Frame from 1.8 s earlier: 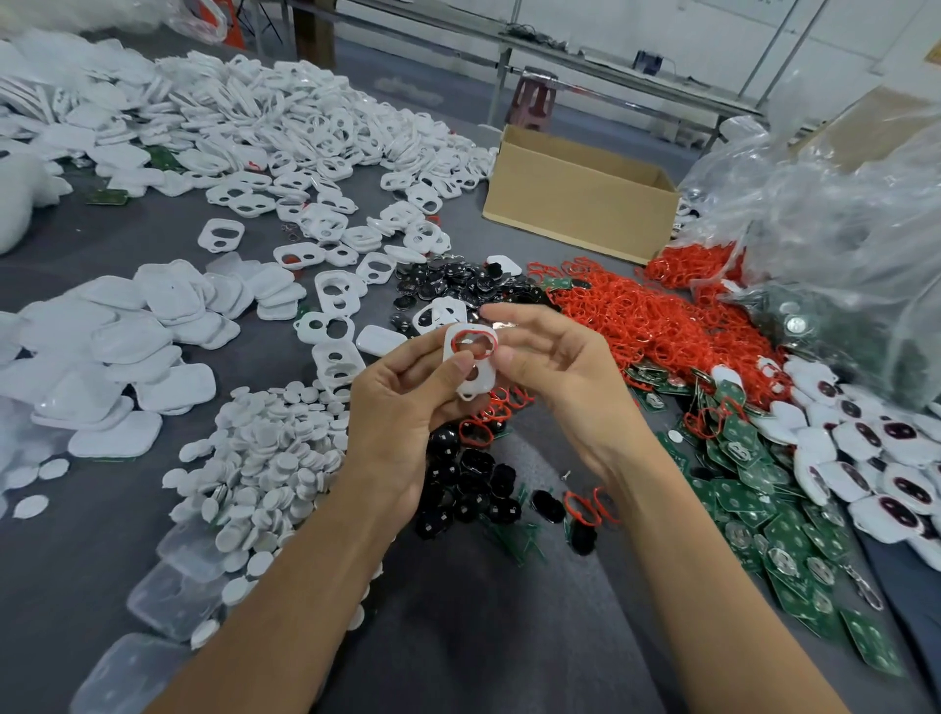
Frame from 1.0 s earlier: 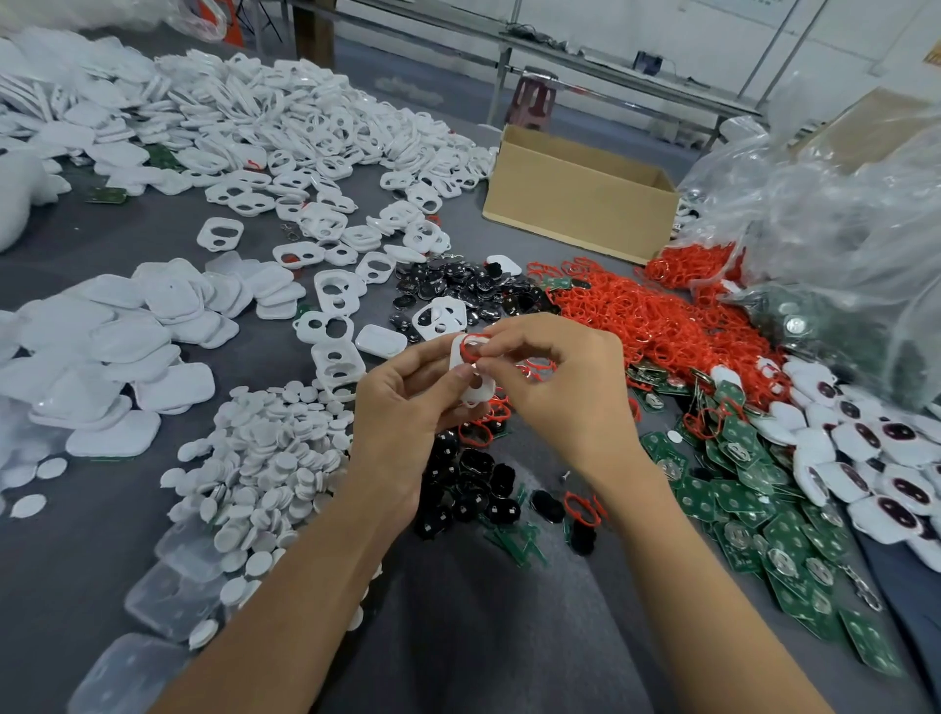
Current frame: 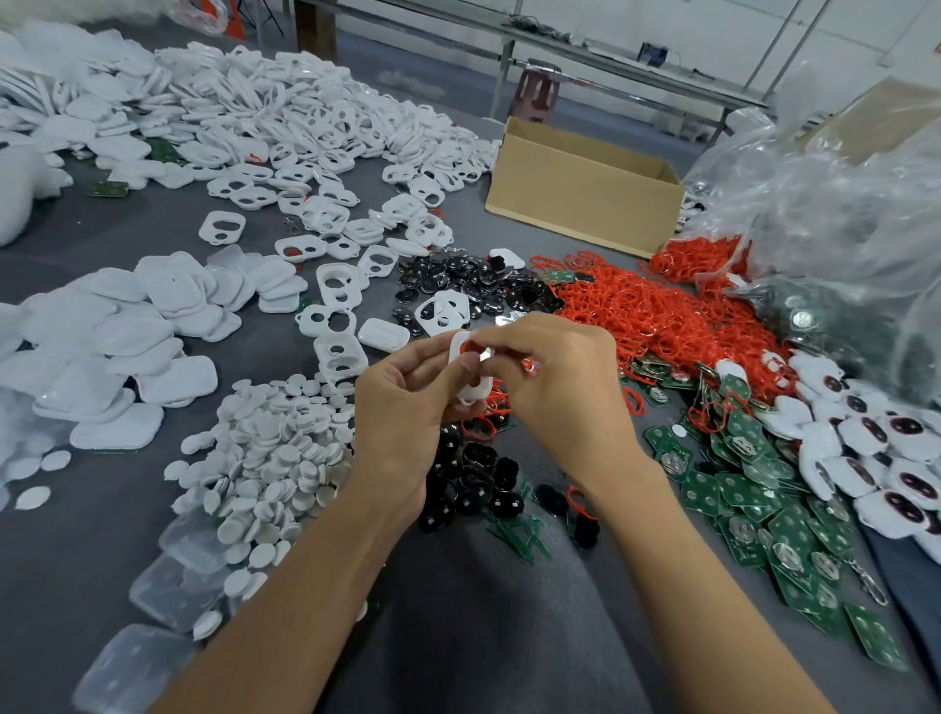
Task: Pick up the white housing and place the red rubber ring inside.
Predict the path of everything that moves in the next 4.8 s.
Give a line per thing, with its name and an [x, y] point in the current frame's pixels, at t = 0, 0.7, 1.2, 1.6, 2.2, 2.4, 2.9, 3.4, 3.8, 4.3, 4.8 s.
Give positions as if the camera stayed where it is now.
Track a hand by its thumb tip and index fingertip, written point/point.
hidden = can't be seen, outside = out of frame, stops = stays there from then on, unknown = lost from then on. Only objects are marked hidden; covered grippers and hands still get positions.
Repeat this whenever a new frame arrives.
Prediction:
white housing with two holes: [469, 367] [464, 365] [471, 355] [489, 360] [479, 366] [474, 359] [472, 361] [483, 337] [435, 344] [432, 356] [435, 359]
red rubber ring: [470, 350] [466, 347] [472, 338] [491, 343] [479, 351] [476, 346] [473, 346] [480, 329] [437, 335] [433, 347] [437, 349]
left hand: [477, 357]/[474, 336] [471, 355]/[464, 336] [462, 353]/[466, 331] [480, 355]/[494, 332] [485, 364]/[477, 336] [481, 352]/[475, 332] [466, 333]/[474, 333] [500, 358]/[481, 304] [438, 343]/[455, 331] [439, 355]/[446, 337] [442, 354]/[451, 340]
right hand: [493, 357]/[475, 338] [486, 356]/[473, 334] [479, 347]/[480, 317] [497, 355]/[493, 346] [487, 349]/[487, 350] [484, 342]/[485, 340] [484, 345]/[481, 348] [494, 332]/[491, 340] [529, 324]/[506, 319] [488, 413]/[490, 400] [502, 400]/[497, 394]

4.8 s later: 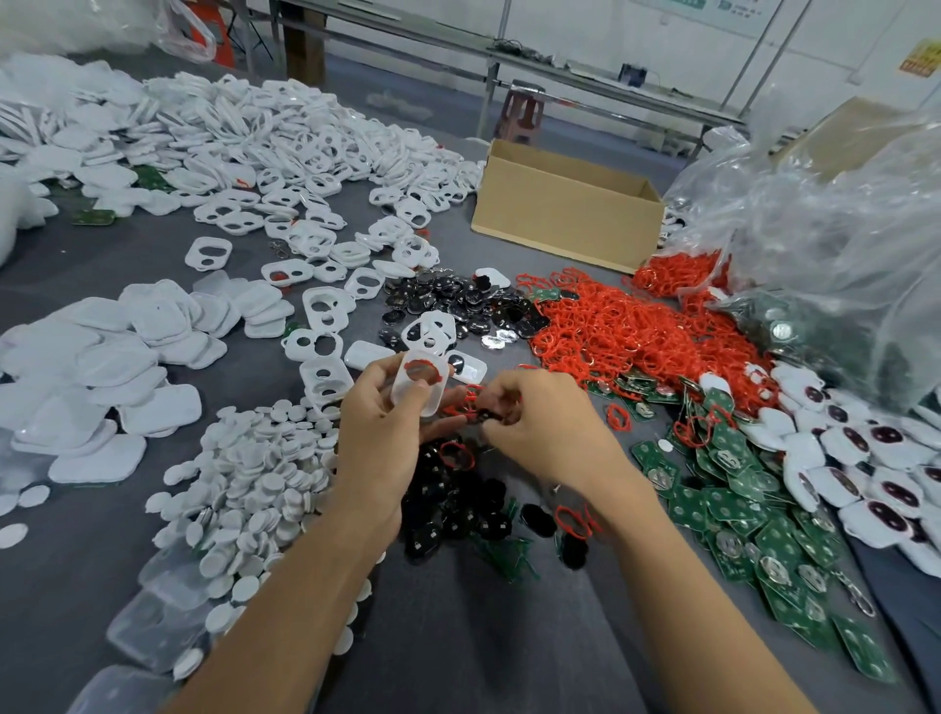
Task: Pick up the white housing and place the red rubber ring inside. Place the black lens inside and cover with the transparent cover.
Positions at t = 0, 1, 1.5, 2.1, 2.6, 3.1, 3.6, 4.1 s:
white housing with two holes: [421, 381] [455, 392] [452, 391] [451, 389] [458, 394] [447, 387] [465, 361] [469, 362]
red rubber ring: [422, 371] hidden hidden hidden hidden hidden [464, 347] [467, 349]
black oval lens: [487, 417] [452, 379] [456, 382] [453, 375] [460, 382] [448, 373] [464, 347] [467, 349]
left hand: [427, 376]/[436, 362] [461, 389]/[476, 372] [450, 374]/[472, 374] [450, 371]/[476, 373] [469, 389]/[482, 378] [447, 377]/[468, 361] [457, 377]/[454, 326] [457, 375]/[450, 328]
right hand: [488, 420]/[483, 414] [470, 376]/[461, 372] [467, 377]/[465, 374] [463, 373]/[467, 375] [471, 377]/[472, 381] [473, 381]/[465, 374] [486, 350]/[465, 344] [487, 352]/[465, 344]

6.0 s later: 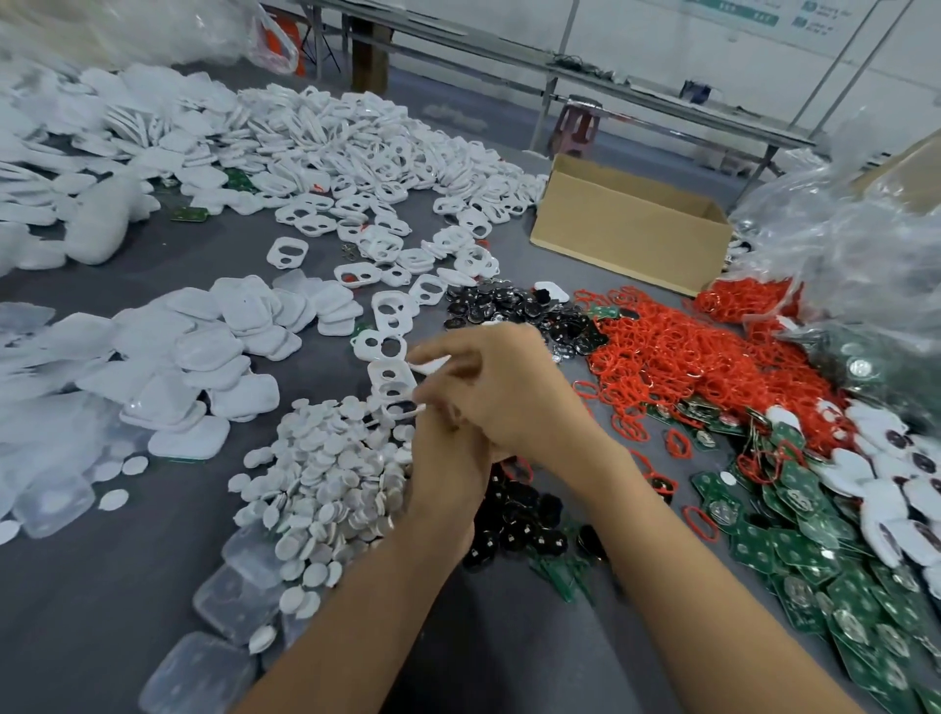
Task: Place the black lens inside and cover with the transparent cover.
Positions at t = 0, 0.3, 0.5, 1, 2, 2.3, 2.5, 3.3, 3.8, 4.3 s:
white housing with two holes: hidden [511, 407] [504, 403] [502, 393] [505, 388] [510, 389] [510, 390] [525, 398] [517, 406] [534, 410]
black oval lens: hidden [498, 409] [489, 404] [489, 396] [495, 389] [500, 391] [500, 391] [511, 393] [504, 400] [521, 403]
small white round button: hidden hidden [557, 350] [548, 370] [520, 387] [522, 387] [523, 388] [536, 398] [531, 407] [545, 408]
right hand: [432, 385]/[408, 369] [535, 343]/[534, 351] [561, 356]/[551, 353] [546, 374]/[544, 358] [518, 393]/[526, 386] [518, 390]/[527, 386] [520, 392]/[528, 390] [530, 400]/[541, 374] [524, 411]/[520, 388] [542, 417]/[537, 399]

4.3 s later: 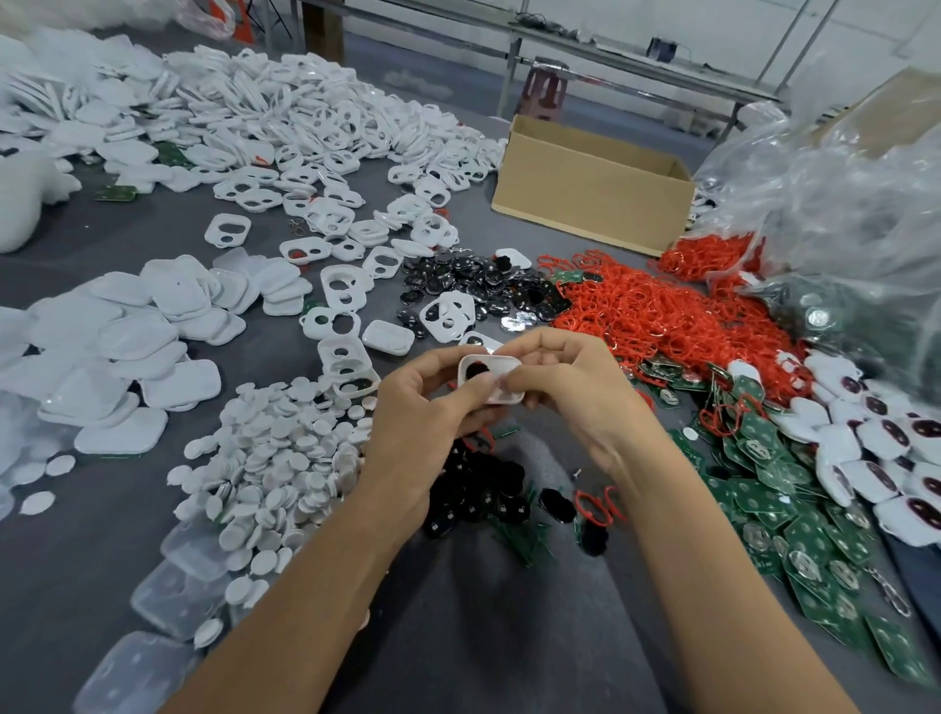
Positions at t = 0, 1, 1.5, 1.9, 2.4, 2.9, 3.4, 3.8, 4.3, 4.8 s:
white housing with two holes: [490, 378] [519, 376] [532, 385] [517, 375] [498, 363] [488, 355] [490, 357] [510, 374] [514, 377] [520, 378]
black oval lens: [476, 372] [504, 378] [516, 385] [502, 376] [483, 364] [475, 357] [477, 358] [497, 374] [503, 376] [507, 377]
small white round button: [501, 376] [531, 377] [544, 384] [530, 376] [512, 366] [502, 357] hidden hidden hidden hidden
transparent plastic cover: [196, 548] [196, 548] [196, 548] [340, 366] [519, 314] [513, 315] [510, 321] [534, 360] [515, 374] [520, 376]
left hand: [498, 383]/[492, 354] [523, 413]/[519, 371] [536, 413]/[524, 362] unknown
right hand: [499, 385]/[493, 367] [467, 311]/[458, 295] unknown

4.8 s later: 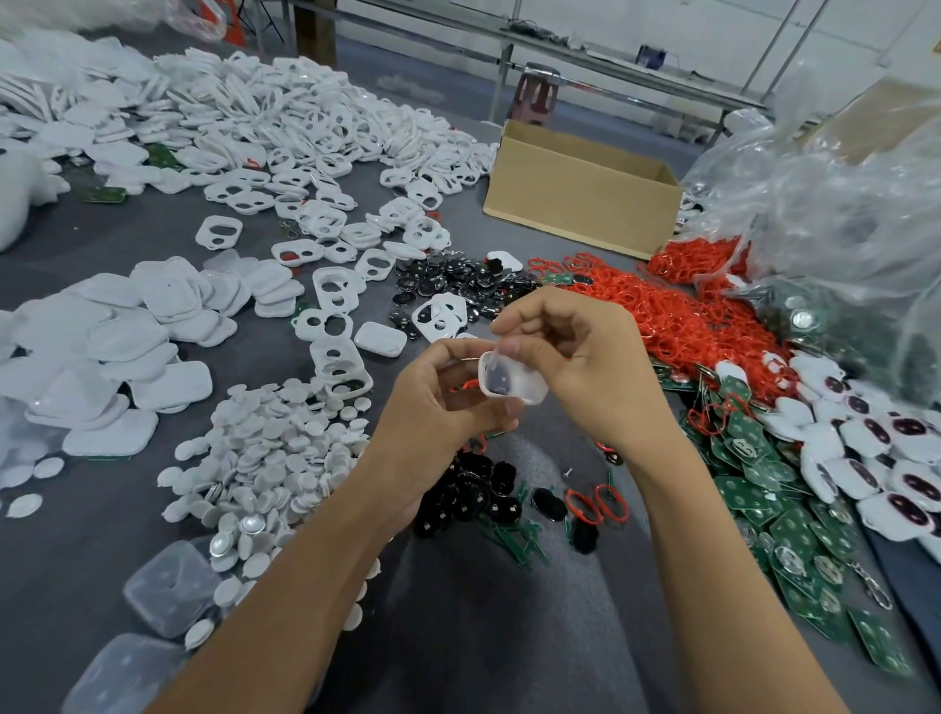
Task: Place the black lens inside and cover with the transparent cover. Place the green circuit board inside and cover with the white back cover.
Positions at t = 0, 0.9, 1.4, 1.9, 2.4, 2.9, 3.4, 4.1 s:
white housing with two holes: [512, 378] [492, 367] [486, 364] [494, 368] stops
black oval lens: [498, 377] [478, 365] hidden hidden hidden hidden hidden hidden
transparent plastic cover: [512, 377] [492, 365] [486, 363] [494, 366] [496, 372] [491, 372] hidden hidden
green circuit board: hidden hidden hidden hidden [590, 367] [525, 343] [485, 365] [489, 368]
left hand: [524, 407]/[503, 356] [507, 396]/[485, 349] [496, 391]/[475, 345] [504, 398]/[483, 348] stops
right hand: [503, 341]/[496, 330] [518, 350]/[475, 323] [676, 389]/[628, 371] [659, 452]/[667, 440] [596, 366]/[607, 359] [535, 354]/[520, 324] [532, 368]/[489, 356] [502, 371]/[492, 327]

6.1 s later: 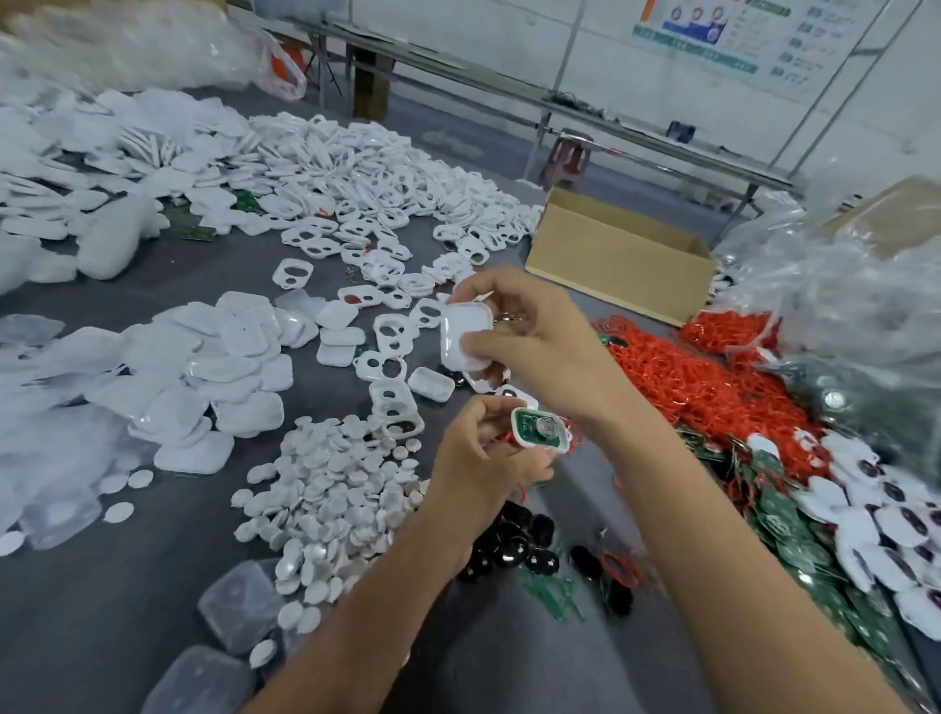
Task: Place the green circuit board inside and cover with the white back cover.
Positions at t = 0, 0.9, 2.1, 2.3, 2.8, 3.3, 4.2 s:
white back cover: [466, 336] [571, 381] [579, 398] [592, 385] [551, 401] [529, 413] [556, 419]
right hand: [470, 345]/[451, 313] [567, 378]/[582, 375] [574, 399]/[593, 379] [590, 384]/[600, 367] [549, 400]/[546, 397] [545, 420]/[505, 402] [543, 435]/[538, 386]

